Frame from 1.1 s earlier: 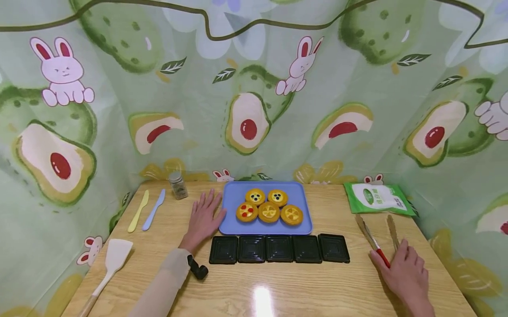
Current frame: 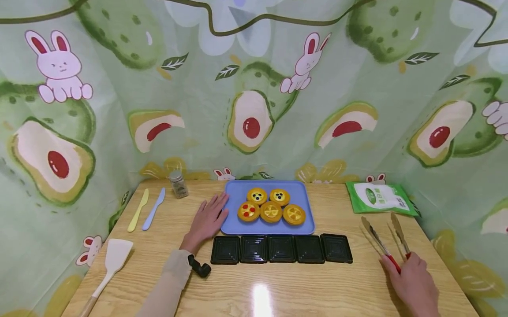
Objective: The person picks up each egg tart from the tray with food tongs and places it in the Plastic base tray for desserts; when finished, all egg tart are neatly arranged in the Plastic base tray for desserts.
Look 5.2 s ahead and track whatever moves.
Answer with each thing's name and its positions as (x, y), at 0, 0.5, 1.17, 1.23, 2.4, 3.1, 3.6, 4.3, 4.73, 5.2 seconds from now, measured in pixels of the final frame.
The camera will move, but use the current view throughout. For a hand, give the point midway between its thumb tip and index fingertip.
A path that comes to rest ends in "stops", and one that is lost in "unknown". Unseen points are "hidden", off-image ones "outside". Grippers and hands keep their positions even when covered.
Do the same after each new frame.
metal food tongs with red handles: (390, 246) (385, 242) (345, 221) (342, 221) (314, 220) (314, 221) (318, 221) (309, 220) (286, 229) (264, 229)
egg tart with yellow fruit chunks: (294, 214) (294, 214) (294, 214) (294, 214) (294, 214) (293, 215) (295, 214) (286, 214) (266, 221) (244, 221)
right hand: (393, 257) (384, 248) (348, 227) (345, 227) (321, 234) (319, 235) (322, 234) (313, 234) (298, 238) (278, 237)

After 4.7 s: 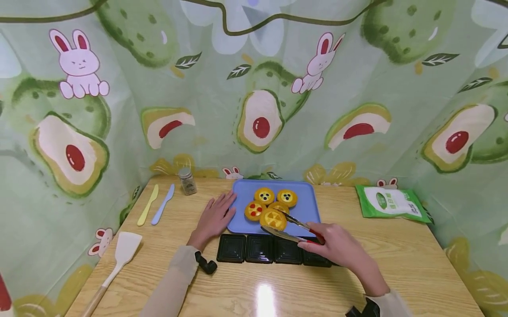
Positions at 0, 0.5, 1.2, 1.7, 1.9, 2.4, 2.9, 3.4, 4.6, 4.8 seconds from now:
metal food tongs with red handles: (295, 230) (274, 228) (254, 248) (254, 249) (254, 248) (256, 245) (262, 233) (289, 218) (297, 220) (297, 220)
egg tart with yellow fruit chunks: (273, 221) (251, 220) (230, 243) stops
right hand: (305, 240) (285, 238) (260, 249) (260, 251) (260, 250) (263, 246) (272, 239) (297, 231) (306, 230) (306, 231)

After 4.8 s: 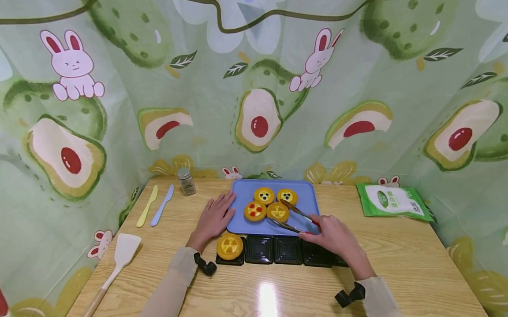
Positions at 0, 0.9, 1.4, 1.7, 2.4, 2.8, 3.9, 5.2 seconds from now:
metal food tongs with red handles: (297, 220) (295, 223) (296, 223) (296, 223) (299, 220) (295, 222) (284, 245) (282, 245)
egg tart with pale yellow wedges: (278, 213) (278, 213) (277, 213) (278, 213) (279, 210) (274, 213) (261, 242) (259, 247)
right hand: (306, 231) (304, 232) (304, 232) (304, 232) (306, 230) (303, 230) (296, 250) (291, 248)

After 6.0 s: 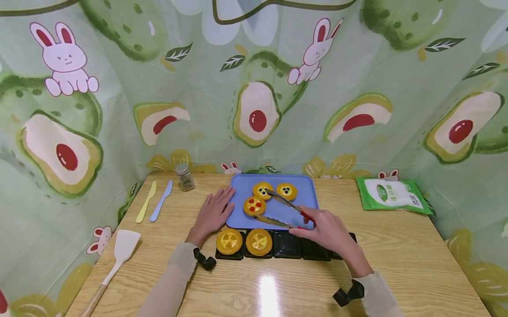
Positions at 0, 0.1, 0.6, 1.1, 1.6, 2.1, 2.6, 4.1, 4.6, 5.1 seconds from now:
metal food tongs with red handles: (287, 212) (287, 212) (296, 203) (304, 202) (304, 205) (301, 203) (301, 203) (303, 208) (304, 216) (308, 232)
egg tart with blueberries: (287, 192) (287, 192) (287, 192) (287, 192) (287, 192) (287, 192) (286, 192) (288, 196) (287, 204) (289, 218)
right hand: (293, 219) (293, 218) (302, 213) (311, 215) (310, 217) (308, 215) (306, 215) (312, 221) (314, 229) (317, 243)

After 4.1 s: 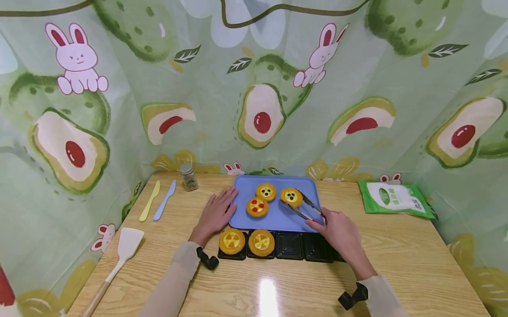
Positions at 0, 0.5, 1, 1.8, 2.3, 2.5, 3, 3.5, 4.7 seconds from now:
metal food tongs with red handles: (306, 210) (307, 217) (311, 233) (314, 254) (313, 253) (313, 252) (309, 246) (303, 240) (277, 215)
egg tart with blueberries: (291, 197) (290, 205) (292, 218) (292, 241) stops
right hand: (315, 222) (316, 230) (319, 244) (319, 260) (320, 262) (321, 264) (317, 254) (308, 243) (290, 227)

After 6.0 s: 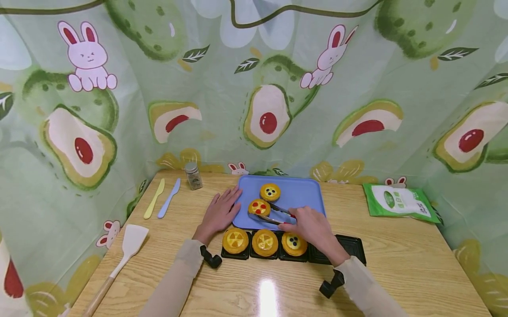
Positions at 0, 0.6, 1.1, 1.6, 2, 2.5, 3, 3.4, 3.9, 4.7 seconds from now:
metal food tongs with red handles: (279, 216) (286, 215) (300, 219) (313, 229) (329, 241) (353, 258) (346, 261) (344, 256) (339, 238) (311, 212)
egg tart with red berries: (259, 209) (266, 206) (279, 207) (291, 215) (305, 225) (330, 241) (324, 245) stops
right hand: (287, 225) (297, 225) (311, 230) (320, 238) (336, 253) (358, 271) (356, 277) (353, 272) (346, 253) (319, 223)

